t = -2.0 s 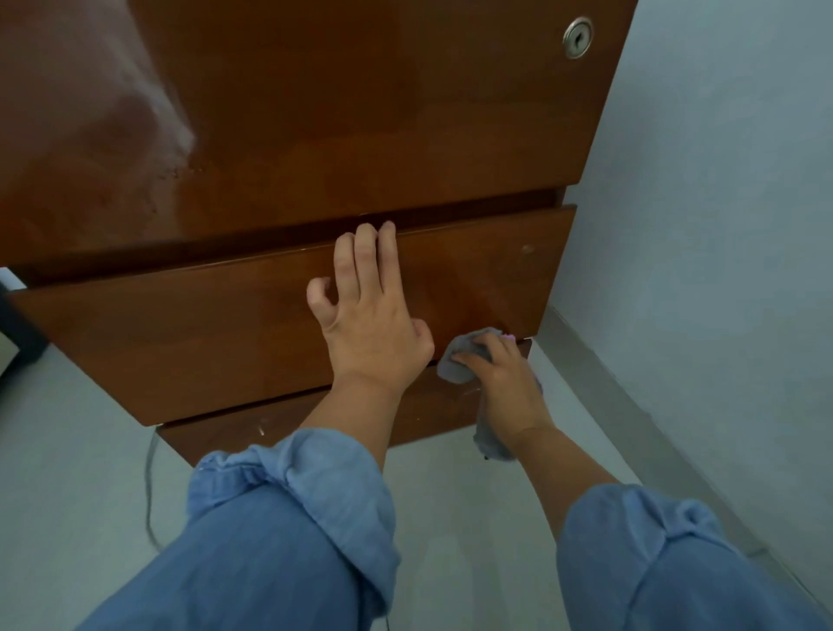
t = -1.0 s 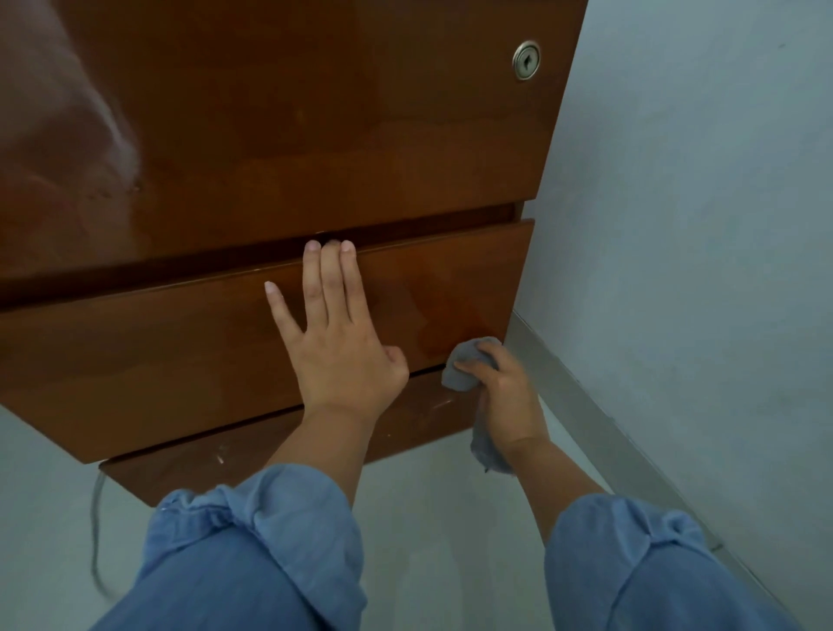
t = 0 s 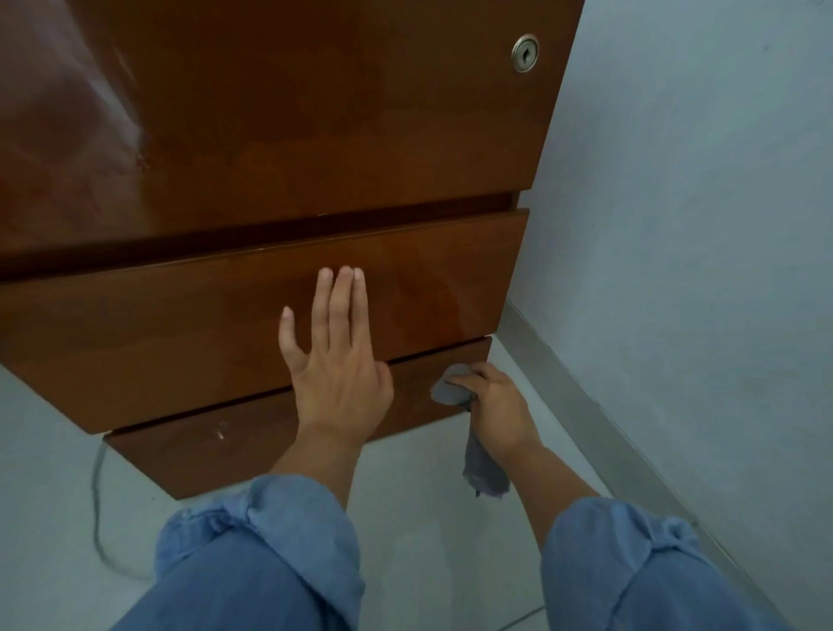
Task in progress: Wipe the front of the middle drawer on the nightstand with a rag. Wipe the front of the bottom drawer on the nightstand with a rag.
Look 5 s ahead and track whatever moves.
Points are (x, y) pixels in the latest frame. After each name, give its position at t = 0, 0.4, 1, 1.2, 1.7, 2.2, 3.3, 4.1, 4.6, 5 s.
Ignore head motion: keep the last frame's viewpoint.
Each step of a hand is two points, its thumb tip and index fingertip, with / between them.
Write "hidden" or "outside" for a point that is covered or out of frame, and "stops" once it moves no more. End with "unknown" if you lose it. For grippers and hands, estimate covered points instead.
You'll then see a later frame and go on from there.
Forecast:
gray and purple rag: (474, 429) (431, 431) (417, 444) (421, 443) (430, 447) (486, 396) (319, 401) (193, 435) (214, 469) (195, 460)
brown wooden drawer: (299, 423) (299, 423) (280, 436) (281, 435) (288, 447) (302, 449) (244, 461) (162, 519) (165, 508) (115, 536)
left hand: (368, 363)/(346, 273) (314, 458)/(282, 381) (317, 441)/(267, 367) (318, 441)/(268, 367) (315, 443)/(268, 366) (313, 462)/(267, 393) (168, 488)/(119, 430) (83, 488)/(102, 432) (133, 496)/(118, 441) (95, 499)/(117, 449)
right hand: (463, 394)/(443, 384) (445, 404)/(411, 344) (420, 405)/(398, 339) (421, 402)/(396, 339) (416, 397)/(395, 336) (488, 361)/(473, 342) (292, 433)/(279, 400) (183, 472)/(137, 440) (210, 517)/(178, 515) (220, 492)/(169, 499)

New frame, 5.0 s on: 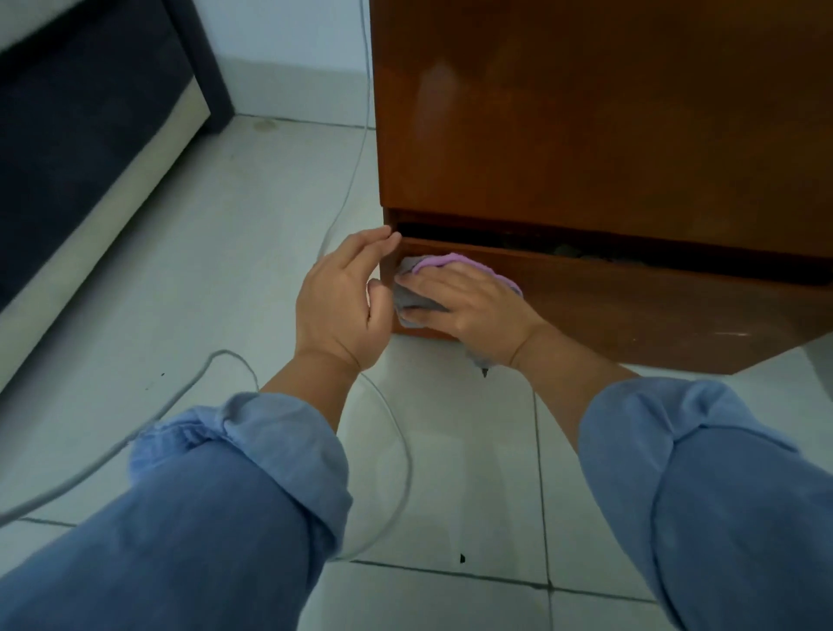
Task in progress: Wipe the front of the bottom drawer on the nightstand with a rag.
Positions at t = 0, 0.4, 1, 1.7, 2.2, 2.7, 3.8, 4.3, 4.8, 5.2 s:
gray and purple rag: (442, 284) (468, 334) (506, 305) (541, 349) (547, 364) (636, 315) (667, 365) (761, 351) (727, 327) (609, 308)
brown wooden drawer: (592, 310) (571, 307) (596, 308) (599, 299) (598, 307) (594, 308) (588, 311) (584, 303) (591, 310) (582, 306)
left hand: (381, 277)/(396, 237) (388, 291)/(390, 237) (468, 298)/(463, 244) (512, 285)/(516, 249) (508, 272)/(518, 250) (622, 303)/(627, 256) (652, 322)/(654, 264) (659, 322)/(661, 264) (651, 329)/(667, 261) (462, 324)/(472, 246)
right hand: (454, 327)/(411, 311) (448, 355)/(416, 352) (509, 326)/(467, 309) (597, 334)/(603, 331) (646, 355)/(610, 335) (639, 313)/(679, 305) (714, 356)/(712, 352) outside (706, 333)/(775, 322) (567, 331)/(619, 299)

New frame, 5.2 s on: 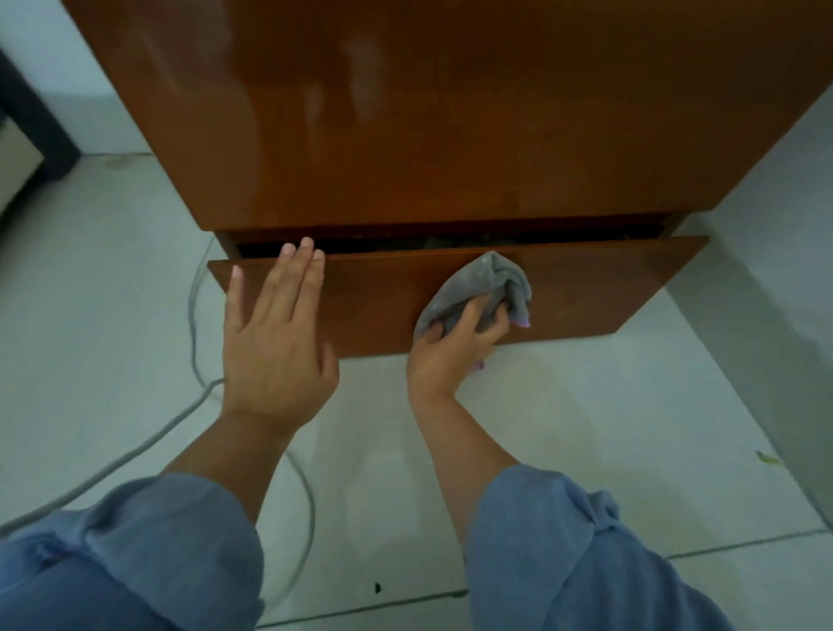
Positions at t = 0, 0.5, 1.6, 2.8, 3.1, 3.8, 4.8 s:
gray and purple rag: (476, 293) (319, 312) (486, 360) (492, 344) (495, 344) (702, 278) hidden
left hand: (319, 340)/(314, 255) (228, 344)/(236, 267) (416, 348)/(405, 257) (460, 314)/(485, 376) (474, 311)/(481, 315) (709, 334)/(620, 203) unknown
right hand: (443, 324)/(484, 282) (304, 364)/(315, 299) (522, 347)/(547, 257) (520, 341)/(524, 269) (535, 314)/(544, 287) (809, 308)/(663, 215) unknown

